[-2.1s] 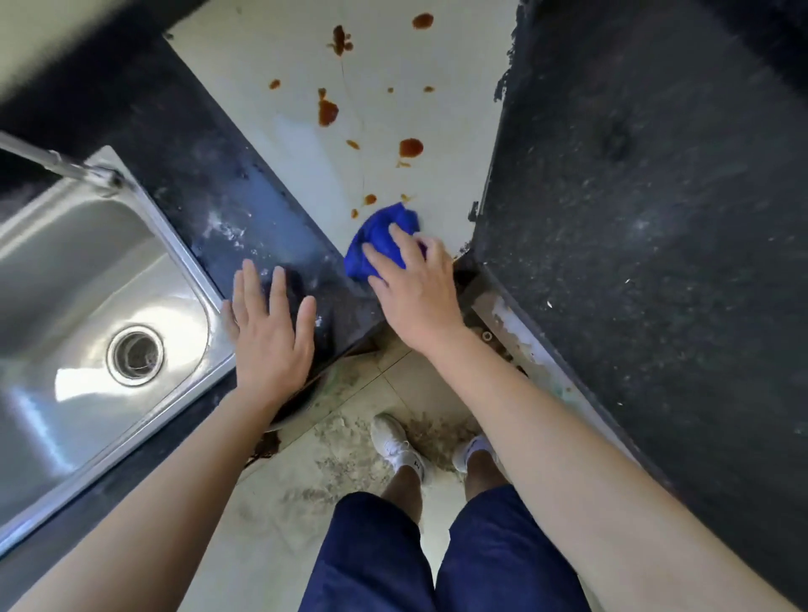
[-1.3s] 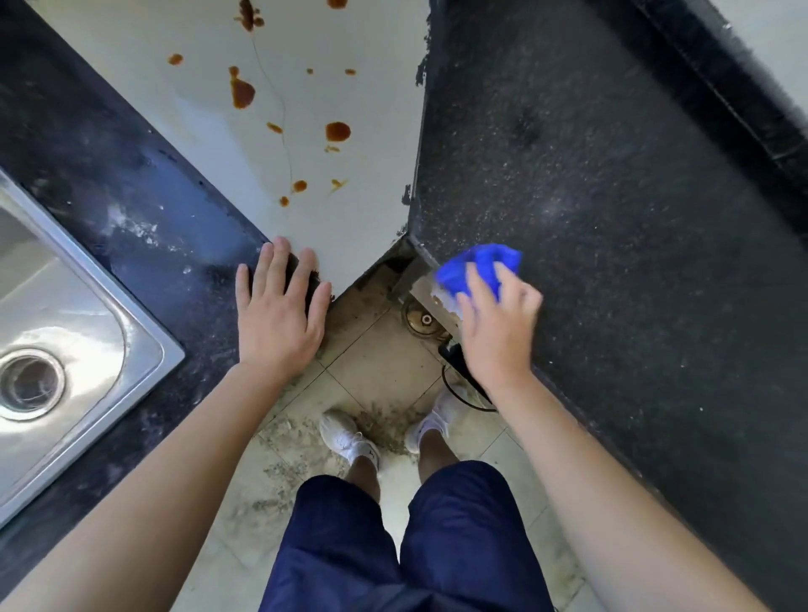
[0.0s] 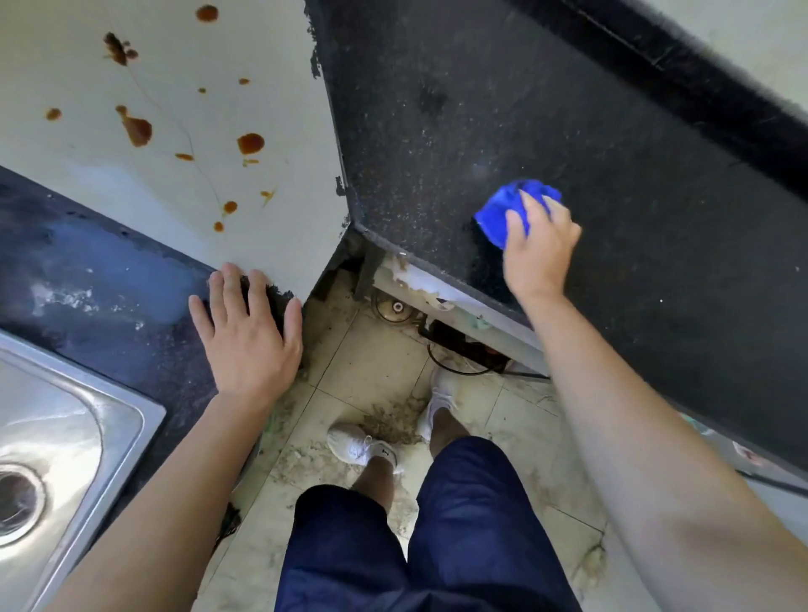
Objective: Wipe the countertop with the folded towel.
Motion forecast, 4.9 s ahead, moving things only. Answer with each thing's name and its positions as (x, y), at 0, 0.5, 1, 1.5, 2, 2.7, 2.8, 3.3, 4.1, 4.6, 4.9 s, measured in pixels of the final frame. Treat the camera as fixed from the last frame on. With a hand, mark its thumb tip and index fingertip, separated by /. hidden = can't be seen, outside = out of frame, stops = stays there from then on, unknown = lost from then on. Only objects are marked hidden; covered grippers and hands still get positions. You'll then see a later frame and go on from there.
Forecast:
folded blue towel: (516, 212) (753, 328) (536, 217) (425, 219) (362, 327) (353, 159) (344, 153) outside outside (115, 33) outside
left hand: (288, 302)/(255, 280) (506, 296)/(493, 255) (426, 274)/(403, 235) (311, 322)/(275, 292) (304, 327)/(276, 294) (233, 260)/(199, 234) (213, 246)/(173, 220) (112, 185)/(59, 175) (100, 166)/(38, 158) stops
right hand: (517, 217)/(523, 203) (753, 332)/(769, 331) (526, 248)/(530, 219) (437, 233)/(422, 206) (369, 330)/(355, 303) (353, 176)/(349, 156) (346, 182)/(338, 160) (230, 2)/outside (106, 3)/outside (137, 62)/(109, 42) outside

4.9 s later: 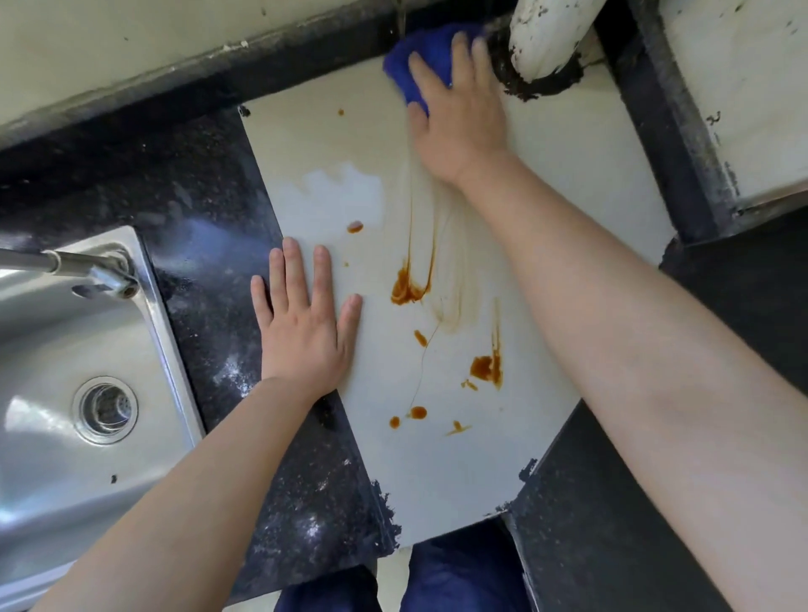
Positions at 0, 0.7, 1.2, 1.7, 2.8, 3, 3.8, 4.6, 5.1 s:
folded blue towel: (433, 63) (328, 163) (439, 57) (461, 191) (392, 270) (395, 386) (415, 172) (285, 110) (496, 208)
left hand: (351, 296)/(315, 250) (351, 296)/(314, 249) (351, 295)/(314, 248) (351, 294)/(314, 247) (296, 318)/(258, 268) (286, 305)/(248, 253) stops
right hand: (412, 102)/(418, 53) (341, 202)/(318, 167) (423, 87)/(435, 47) (457, 223)/(450, 182) (389, 307)/(383, 268) (403, 422)/(382, 384) (407, 198)/(407, 159) (269, 149)/(276, 111) (469, 233)/(489, 188)

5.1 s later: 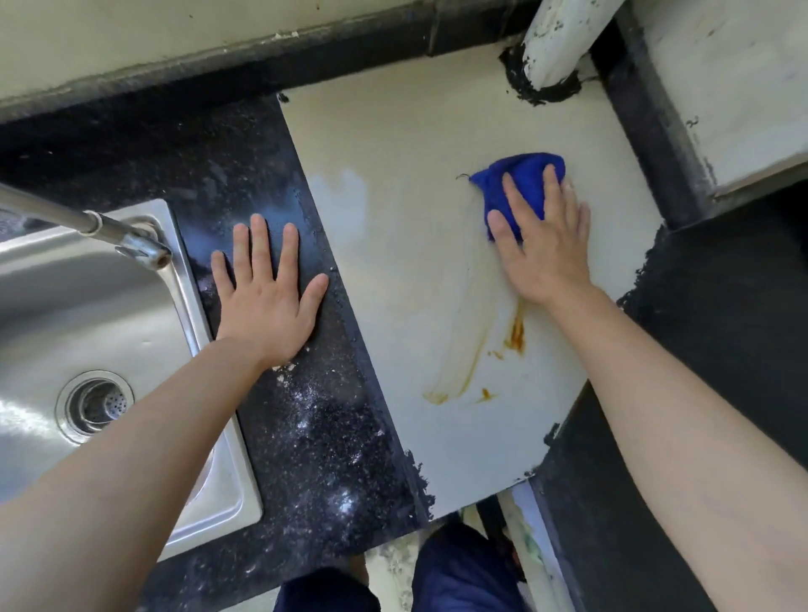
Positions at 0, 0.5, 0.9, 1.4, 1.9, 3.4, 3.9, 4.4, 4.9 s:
folded blue towel: (519, 192) (438, 341) (545, 268) (554, 335) (451, 373) (360, 286) (424, 165) (529, 354) (382, 470)
left hand: (320, 273)/(285, 226) (338, 288)/(305, 236) (376, 344)/(344, 296) (378, 345)/(346, 297) (376, 344)/(344, 297) (312, 353)/(283, 312) (310, 349)/(284, 306) (309, 365)/(281, 322) (235, 503)/(196, 455)
right hand: (496, 213)/(510, 176) (441, 381)/(424, 338) (527, 294)/(536, 252) (554, 365)/(547, 320) (456, 413)/(440, 374) (365, 333)/(351, 293) (408, 195)/(412, 153) (517, 386)/(518, 339) (383, 520)/(371, 466)

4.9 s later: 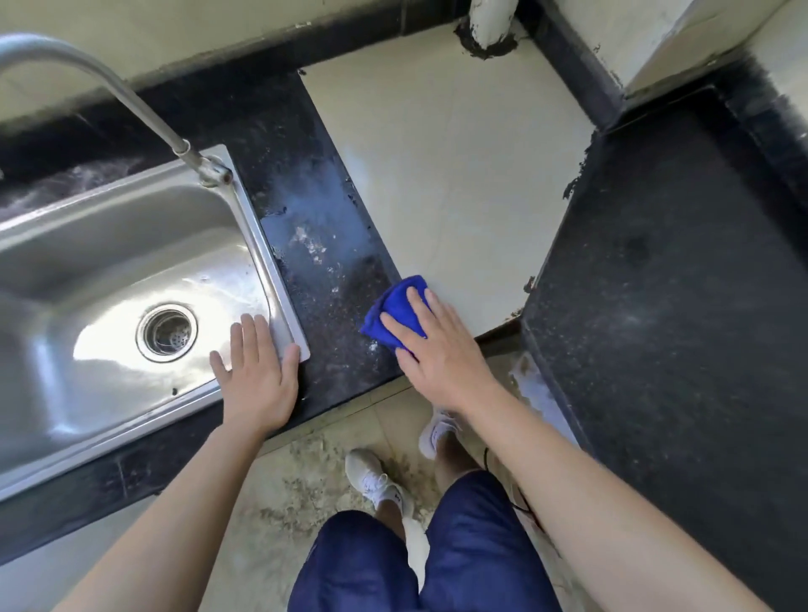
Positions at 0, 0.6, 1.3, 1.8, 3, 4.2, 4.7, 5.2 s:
folded blue towel: (398, 313) (343, 374) (330, 329) (273, 203) (313, 269) (238, 126) (280, 87) (322, 198)
left hand: (289, 344)/(256, 318) (287, 343)/(261, 320) (276, 351)/(248, 327) (274, 350)/(249, 327) (273, 344)/(244, 331) (281, 249)/(245, 232) stops
right hand: (402, 349)/(389, 315) (352, 411)/(336, 379) (336, 363)/(322, 333) (270, 230)/(262, 202) (319, 300)/(304, 276) (238, 145)/(230, 125) (278, 106)/(277, 85) (327, 221)/(317, 201)

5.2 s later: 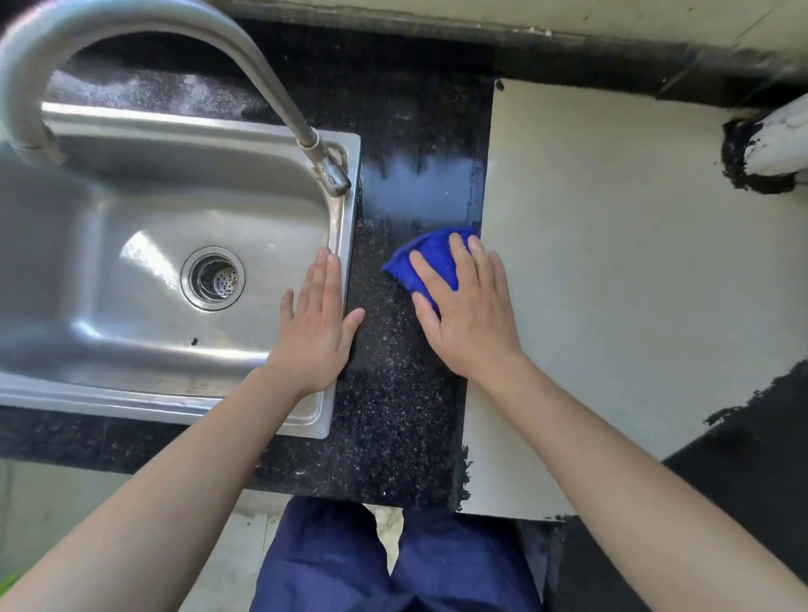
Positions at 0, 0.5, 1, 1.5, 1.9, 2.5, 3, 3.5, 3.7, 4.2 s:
folded blue towel: (433, 266) (416, 205) (429, 248) (407, 466) (307, 461) (317, 475) (107, 454) (100, 455) (75, 450) (23, 444)
left hand: (356, 307)/(330, 260) (358, 309)/(327, 260) (307, 366)/(289, 318) (247, 453)/(218, 395) (243, 450)/(219, 395) (168, 474)/(143, 425) (17, 488)/outside (32, 482)/outside (14, 483)/outside outside
right hand: (423, 298)/(425, 261) (401, 244)/(406, 204) (410, 277)/(420, 232) (387, 497)/(401, 449) (287, 495)/(299, 446) (297, 506)/(310, 458) (113, 493)/(97, 452) (103, 491)/(85, 447) (81, 487)/(58, 444) (31, 481)/(2, 441)

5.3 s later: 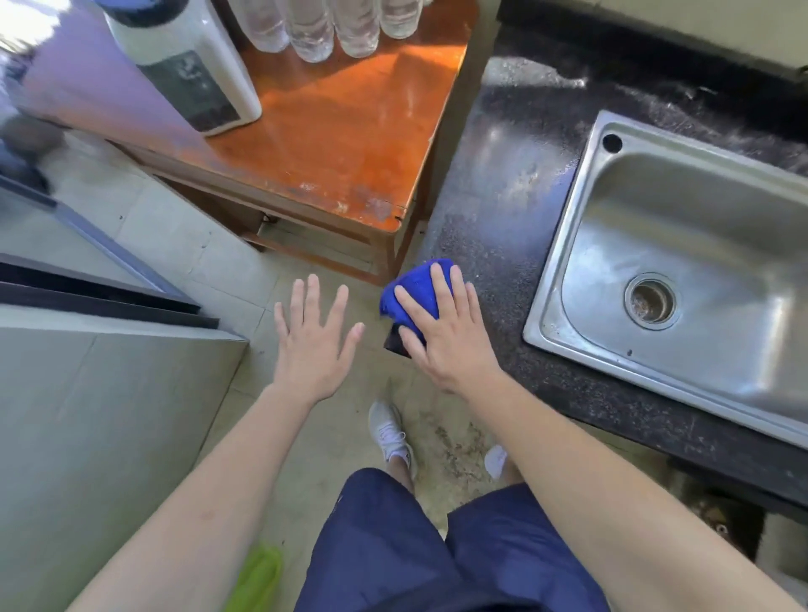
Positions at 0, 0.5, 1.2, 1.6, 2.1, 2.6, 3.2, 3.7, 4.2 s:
folded blue towel: (419, 295) (415, 323) (469, 141) (407, 308) (499, 253) (530, 183) (524, 55) (497, 149) (515, 130)
left hand: (354, 324)/(338, 290) (381, 229)/(372, 189) (391, 209)/(386, 174) (390, 207)/(384, 175) (389, 206)/(385, 171) (427, 175)/(411, 134) (437, 143)/(428, 103) stops
right hand: (408, 327)/(406, 292) (399, 357)/(402, 320) (443, 167)/(453, 140) (397, 343)/(393, 306) (477, 276)/(493, 243) (508, 202)/(523, 171) (499, 78)/(510, 54) (490, 178)/(486, 144) (496, 150)/(509, 122)

